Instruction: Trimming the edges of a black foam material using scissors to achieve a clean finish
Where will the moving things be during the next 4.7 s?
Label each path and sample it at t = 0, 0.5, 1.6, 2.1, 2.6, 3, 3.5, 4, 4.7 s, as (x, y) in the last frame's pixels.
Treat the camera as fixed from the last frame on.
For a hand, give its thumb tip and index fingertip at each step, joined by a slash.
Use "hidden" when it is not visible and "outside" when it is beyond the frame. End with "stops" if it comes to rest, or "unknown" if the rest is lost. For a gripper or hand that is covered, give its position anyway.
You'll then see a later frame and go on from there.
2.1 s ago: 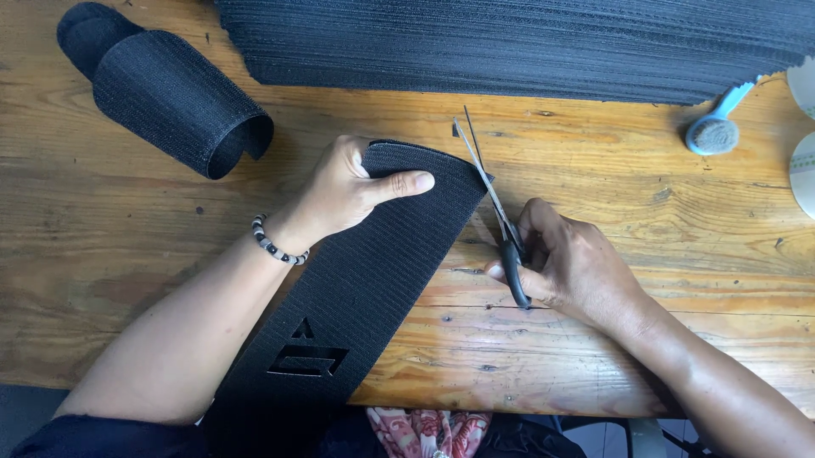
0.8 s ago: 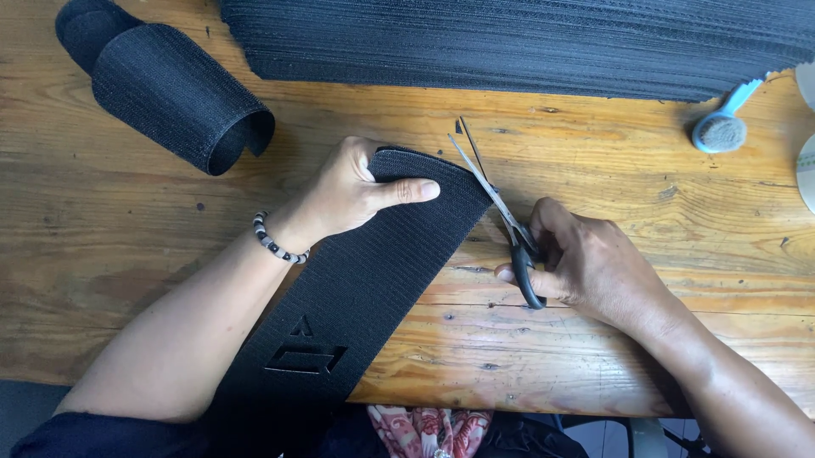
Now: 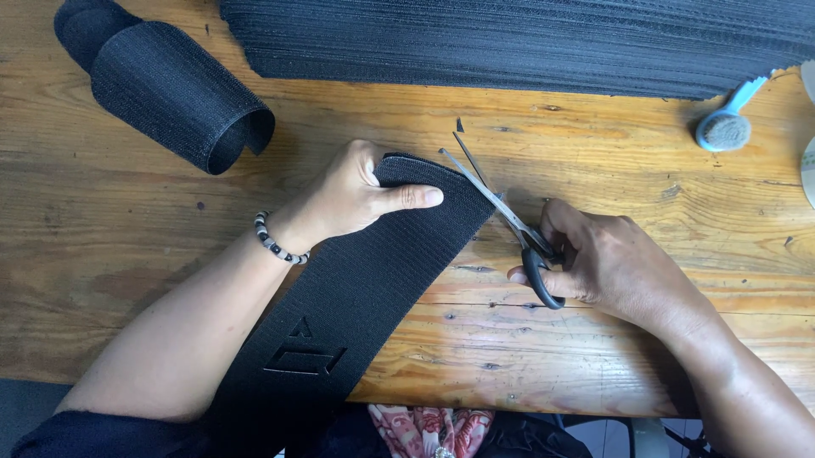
black foam strip with cut-out logo: (329, 321) (327, 321) (327, 322) (327, 324) (326, 331) (325, 334) (328, 335) (336, 329) (350, 329)
black-handled scissors: (516, 224) (517, 225) (576, 178) (617, 165) (627, 168) stops
left hand: (438, 200)/(449, 178) (438, 201)/(450, 177) (437, 205)/(449, 175) (438, 201)/(372, 189) (442, 202)/(369, 187) (443, 207)/(427, 206) (452, 205)/(396, 209) (432, 163)/(418, 188) (445, 207)/(381, 215)
right hand: (517, 282)/(560, 249) (523, 280)/(562, 251) (588, 215)/(618, 193) (648, 205)/(668, 162) (654, 161)/(651, 138) (476, 196)/(468, 167) (451, 180)/(454, 173) (457, 179)/(458, 175) (470, 170)/(472, 162)

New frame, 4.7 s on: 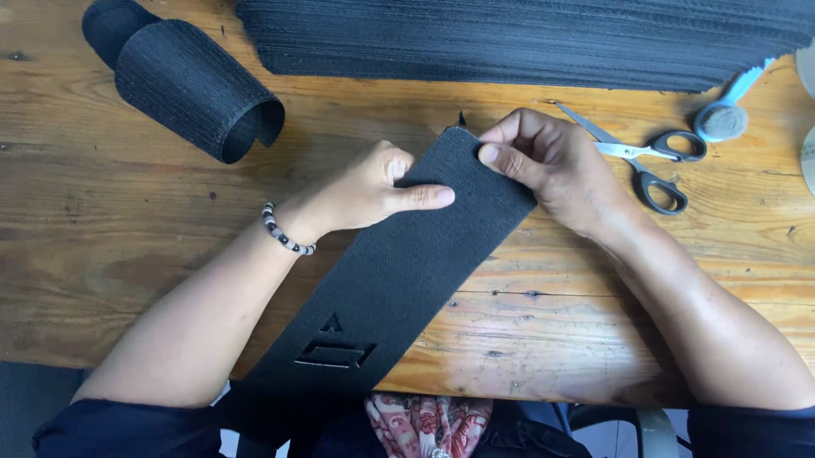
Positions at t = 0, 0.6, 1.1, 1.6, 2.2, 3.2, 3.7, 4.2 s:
black foam strip with cut-out logo: (359, 312) (385, 253) (419, 141) (372, 125) (382, 198) (356, 190) (351, 185) (350, 186)
left hand: (451, 194)/(389, 202) (490, 86)/(426, 110) outside (6, 86)/outside (144, 216)/(111, 202) (128, 197)/(103, 184) (118, 195)/(93, 197) (114, 200)/(80, 211)
right hand: (475, 158)/(477, 150) (474, 171)/(459, 142) (426, 276)/(427, 269) (555, 198)/(606, 187) (568, 208)/(590, 187) (607, 198)/(638, 187) (598, 190)/(642, 183) (600, 190)/(641, 190)

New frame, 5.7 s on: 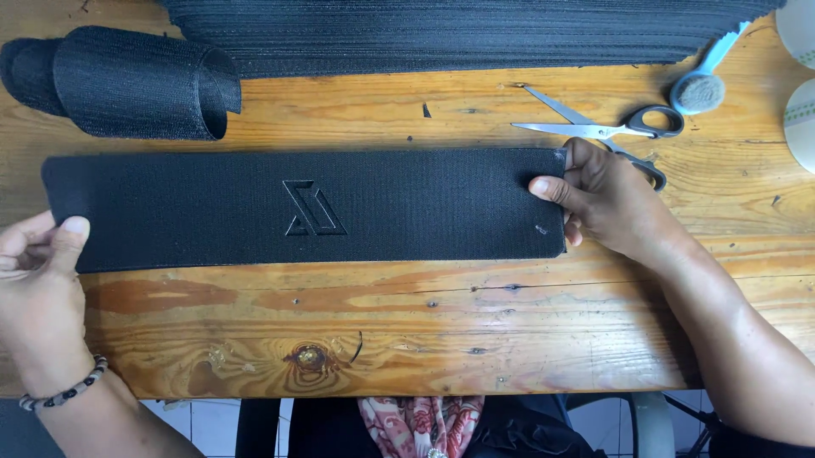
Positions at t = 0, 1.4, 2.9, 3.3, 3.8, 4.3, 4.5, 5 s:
black foam strip with cut-out logo: (312, 207) (224, 239) (229, 231) (226, 227) (225, 248) (229, 239) stops
left hand: (76, 221)/(60, 212) (461, 147)/(460, 162) (452, 156)/(442, 152) (447, 143)/(434, 138) (442, 150)/(432, 146) (422, 137)/(432, 112) (415, 127)/(425, 102) (421, 153)/(420, 108)
right hand: (534, 186)/(563, 188) (456, 191)/(474, 188) (459, 184)/(478, 182) (464, 197)/(473, 196) (466, 202)/(474, 200) (469, 193)/(470, 187) stops

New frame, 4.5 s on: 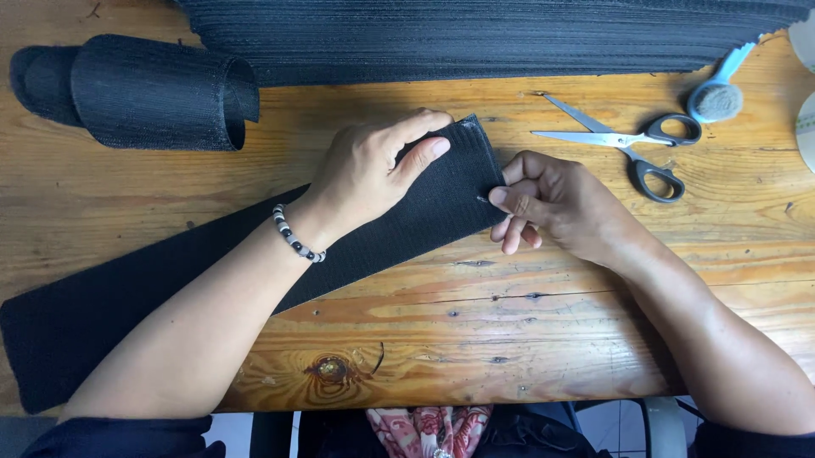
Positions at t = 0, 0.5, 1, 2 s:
black foam strip with cut-out logo: (252, 248) (253, 249) (254, 248) (307, 270)
left hand: (443, 140)/(451, 115) (448, 166)/(447, 121) (447, 167)/(444, 127) (426, 214)/(433, 155)
right hand: (493, 203)/(492, 201) (494, 202)/(492, 199) (499, 198)/(490, 206) (537, 186)/(535, 176)

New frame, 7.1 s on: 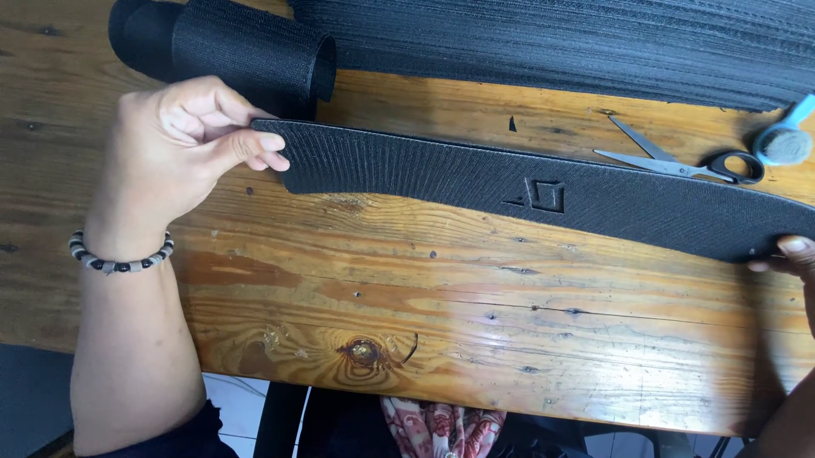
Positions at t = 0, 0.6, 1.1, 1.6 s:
black foam strip with cut-out logo: (528, 191) (529, 194) (503, 194) (492, 196)
left hand: (282, 138)/(255, 145) (284, 136)/(265, 143) (248, 128)/(226, 114) (216, 112)/(201, 121)

